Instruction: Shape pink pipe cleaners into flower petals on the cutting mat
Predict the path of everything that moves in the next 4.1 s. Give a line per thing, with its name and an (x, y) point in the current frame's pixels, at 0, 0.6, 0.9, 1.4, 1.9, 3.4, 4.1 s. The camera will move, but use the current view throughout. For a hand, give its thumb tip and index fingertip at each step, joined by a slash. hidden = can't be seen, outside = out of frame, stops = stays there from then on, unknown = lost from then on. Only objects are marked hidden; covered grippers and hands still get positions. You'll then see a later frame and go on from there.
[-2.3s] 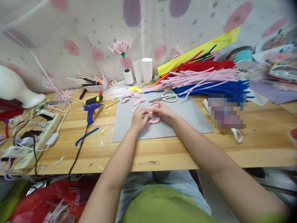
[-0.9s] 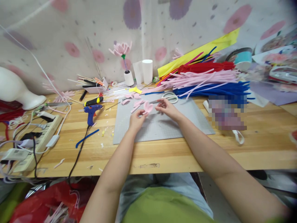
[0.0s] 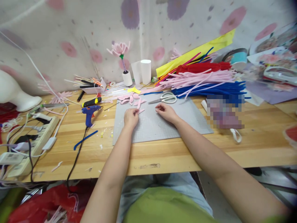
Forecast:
bunch of short pink pipe cleaners: (142, 102) (142, 102) (142, 102) (142, 102) (142, 102) (143, 111) (147, 112)
left hand: (135, 113)/(138, 111) (139, 113)/(144, 110) (141, 114)/(143, 109) (131, 112)/(133, 105) (139, 113)/(141, 110) (141, 109)/(140, 108) (144, 108)/(140, 107)
right hand: (156, 110)/(155, 109) (154, 108)/(153, 102) (160, 102)/(158, 101) (173, 89)/(172, 89) (180, 83)/(178, 82) (149, 112)/(149, 110) (146, 112)/(148, 110)

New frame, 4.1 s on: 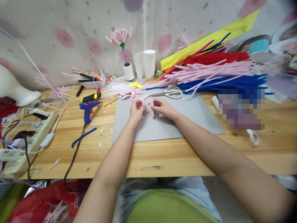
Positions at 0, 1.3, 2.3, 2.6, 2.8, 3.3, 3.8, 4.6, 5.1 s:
bunch of short pink pipe cleaners: (149, 108) (149, 105) (147, 102) (147, 102) (147, 102) (147, 104) (152, 108) stops
left hand: (146, 104)/(142, 103) (149, 106)/(148, 102) (138, 100)/(140, 104) (136, 102)/(138, 104) (135, 102)/(138, 103) (141, 98)/(144, 100) (152, 105)/(156, 109) (154, 109)/(154, 110) (152, 109)/(153, 110)
right hand: (149, 108)/(150, 106) (151, 104)/(154, 103) (155, 97)/(157, 101) (155, 97)/(158, 100) (155, 97)/(158, 100) (150, 102)/(154, 105) (151, 101)/(152, 103) (152, 102)/(154, 102) (152, 100)/(155, 101)

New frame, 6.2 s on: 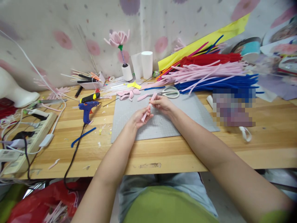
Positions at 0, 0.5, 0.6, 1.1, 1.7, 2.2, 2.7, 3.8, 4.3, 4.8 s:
bunch of short pink pipe cleaners: (149, 107) (150, 103) (150, 104) (134, 107) (134, 108) (145, 108) (139, 111) (141, 109) (144, 108) (144, 107)
short pink pipe cleaner piece: (143, 97) (143, 97) (143, 97) (143, 97) (143, 96) (155, 104) hidden (150, 109) stops
left hand: (149, 108)/(151, 108) (150, 108)/(150, 112) (149, 108)/(150, 112) (136, 104)/(137, 104) (136, 106)/(138, 106) (145, 111)/(145, 109) (140, 109)/(141, 106) (147, 112)/(146, 111) (150, 112)/(148, 112) (149, 113)/(149, 112)
right hand: (150, 103)/(151, 100) (149, 101)/(150, 99) (150, 100)/(151, 96) (146, 95)/(145, 94) (142, 97)/(141, 94) (152, 99)/(155, 93) (151, 105)/(152, 99) (150, 108)/(150, 106) (149, 106)/(150, 103) (147, 107)/(149, 104)

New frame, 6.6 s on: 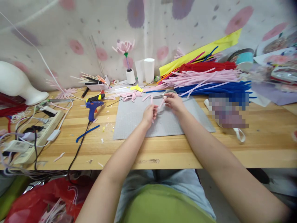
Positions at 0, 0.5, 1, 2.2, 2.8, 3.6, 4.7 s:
bunch of short pink pipe cleaners: (152, 105) (151, 108) (150, 108) (148, 114) (150, 112) (151, 108) (155, 108)
left hand: (156, 104)/(159, 108) (157, 109)/(154, 110) (154, 109)/(153, 110) (148, 110)/(147, 109) (149, 108)/(148, 107) (152, 112)/(151, 107) (150, 112)/(151, 109)
right hand: (164, 100)/(166, 95) (153, 105)/(155, 102) (154, 108)/(155, 106) (155, 106)/(153, 102) (157, 100)/(157, 95) (153, 107)/(153, 102) (162, 94)/(163, 98)

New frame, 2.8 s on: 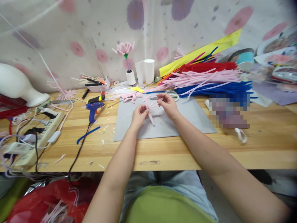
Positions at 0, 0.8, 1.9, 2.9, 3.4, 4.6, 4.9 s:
bunch of short pink pipe cleaners: (150, 113) (151, 109) (155, 109) (146, 106) (147, 110) (144, 110) (144, 110)
right hand: (157, 101)/(157, 96) (153, 108)/(153, 103) (163, 95)/(163, 99) (147, 112)/(151, 106) (149, 112)/(151, 107) (146, 111)/(150, 112) (146, 116)/(149, 113)

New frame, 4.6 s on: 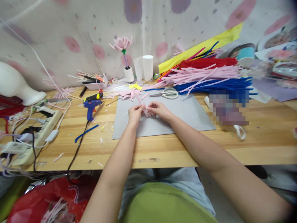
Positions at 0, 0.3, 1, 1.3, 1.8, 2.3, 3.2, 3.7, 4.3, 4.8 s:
bunch of short pink pipe cleaners: (143, 107) (143, 107) (151, 106) (152, 106) (153, 105) (152, 105) (153, 104) (153, 104) (154, 105) (152, 108)
left hand: (146, 104)/(145, 107) (144, 103)/(144, 105) (150, 109)/(151, 111) (149, 108)/(149, 109) (150, 108)/(150, 112) (147, 107)/(148, 108) (152, 108)/(147, 99) (151, 107)/(150, 102) (154, 106)/(153, 107) (152, 107)/(154, 109)
right hand: (145, 109)/(149, 109) (145, 113)/(147, 110) (148, 104)/(150, 105) (148, 105)/(151, 108) (151, 103)/(154, 106) stops

